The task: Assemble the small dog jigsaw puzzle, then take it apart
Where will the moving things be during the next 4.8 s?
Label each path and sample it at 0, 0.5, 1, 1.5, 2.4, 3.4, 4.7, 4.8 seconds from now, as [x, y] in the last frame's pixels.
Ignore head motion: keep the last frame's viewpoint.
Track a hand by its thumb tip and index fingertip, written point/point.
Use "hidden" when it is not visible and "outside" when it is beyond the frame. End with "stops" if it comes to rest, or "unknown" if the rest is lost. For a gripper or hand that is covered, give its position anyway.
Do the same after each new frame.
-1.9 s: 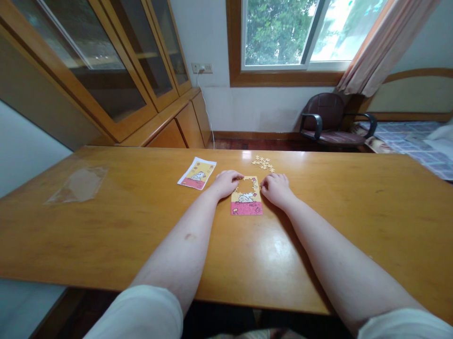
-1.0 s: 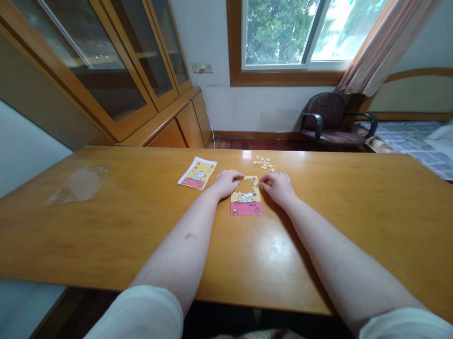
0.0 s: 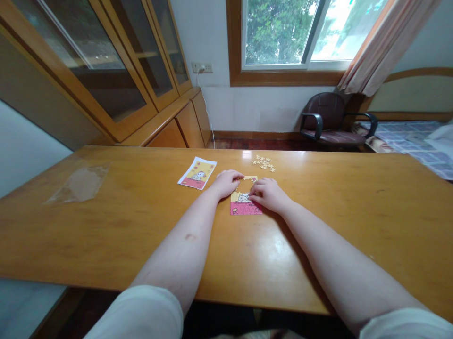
right hand: [249, 198]/[250, 198] [249, 197]/[250, 199] [249, 197]/[248, 200] [247, 200]/[245, 196] [246, 199]/[244, 193] [246, 201]/[244, 194] [269, 183]/[267, 182] [267, 183]/[265, 180]

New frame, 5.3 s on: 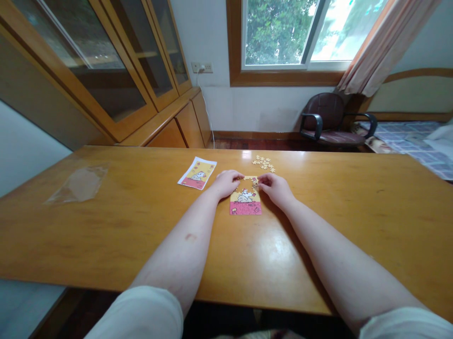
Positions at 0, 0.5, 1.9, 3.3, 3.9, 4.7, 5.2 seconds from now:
small jigsaw piece: [258, 182] [252, 188] [250, 192] [250, 191] stops
right hand: [259, 185]/[257, 182] [253, 190]/[250, 189] [261, 196]/[250, 196] [253, 195]/[250, 194] [255, 191]/[253, 194] [251, 190]/[252, 193] [255, 185]/[252, 192]

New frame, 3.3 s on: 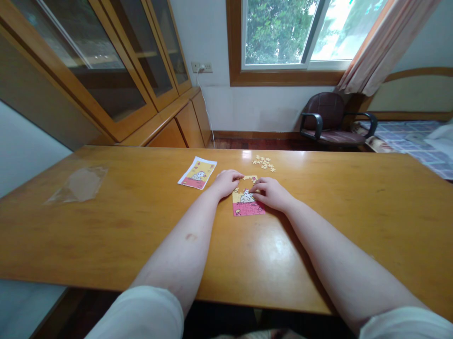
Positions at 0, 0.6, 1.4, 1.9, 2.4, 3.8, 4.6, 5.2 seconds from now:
right hand: [254, 194]/[250, 194] [256, 191]/[253, 194] [252, 190]/[252, 193] [255, 185]/[252, 191] [255, 185]/[252, 190] [261, 181]/[262, 174] [273, 171]/[277, 164] [266, 173]/[266, 173]

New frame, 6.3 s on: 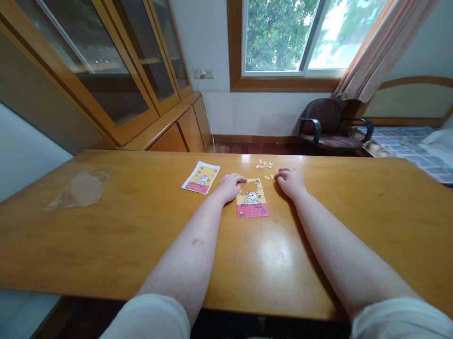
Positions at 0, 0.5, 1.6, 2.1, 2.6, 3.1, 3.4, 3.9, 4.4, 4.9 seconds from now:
bunch of loose yellow jigsaw pieces: [269, 169] [270, 169] [269, 169] [269, 168] [268, 168] [270, 179] [270, 182] [273, 185] [270, 183] [268, 183]
right hand: [279, 177]/[274, 178] [277, 169]/[276, 170] [276, 171]/[273, 171] [269, 172]/[271, 165] [261, 176]/[259, 167] [261, 191]/[258, 177] [273, 186]/[275, 172] [259, 168]/[261, 158] [263, 182]/[257, 173] [271, 164]/[261, 162]

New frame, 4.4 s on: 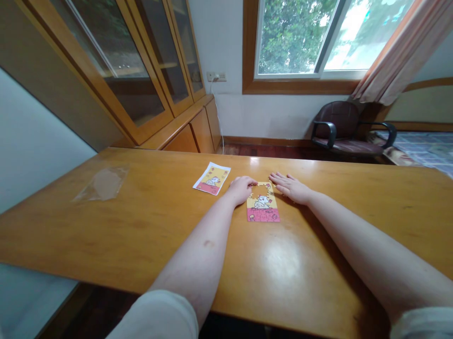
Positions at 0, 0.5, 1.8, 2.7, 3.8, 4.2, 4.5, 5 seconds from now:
right hand: [275, 186]/[268, 177] [284, 168]/[273, 165] [286, 172]/[279, 169] [296, 190]/[294, 190] [286, 194]/[282, 193] [284, 195]/[283, 194] [284, 195]/[283, 196] [279, 196]/[278, 197]

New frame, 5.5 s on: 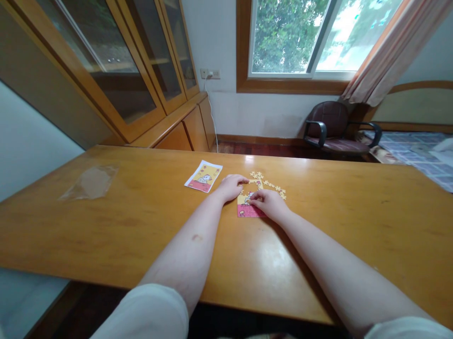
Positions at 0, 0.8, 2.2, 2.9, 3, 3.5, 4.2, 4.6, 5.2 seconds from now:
small jigsaw piece: hidden hidden hidden [274, 188] [275, 187] [272, 188] [258, 194] stops
right hand: [251, 202]/[251, 202] [247, 207]/[246, 200] [285, 182]/[282, 184] [275, 188]/[278, 189] [276, 189]/[277, 190] [273, 189]/[276, 190] [260, 196]/[257, 194] [259, 196]/[256, 196] [258, 197]/[258, 202]

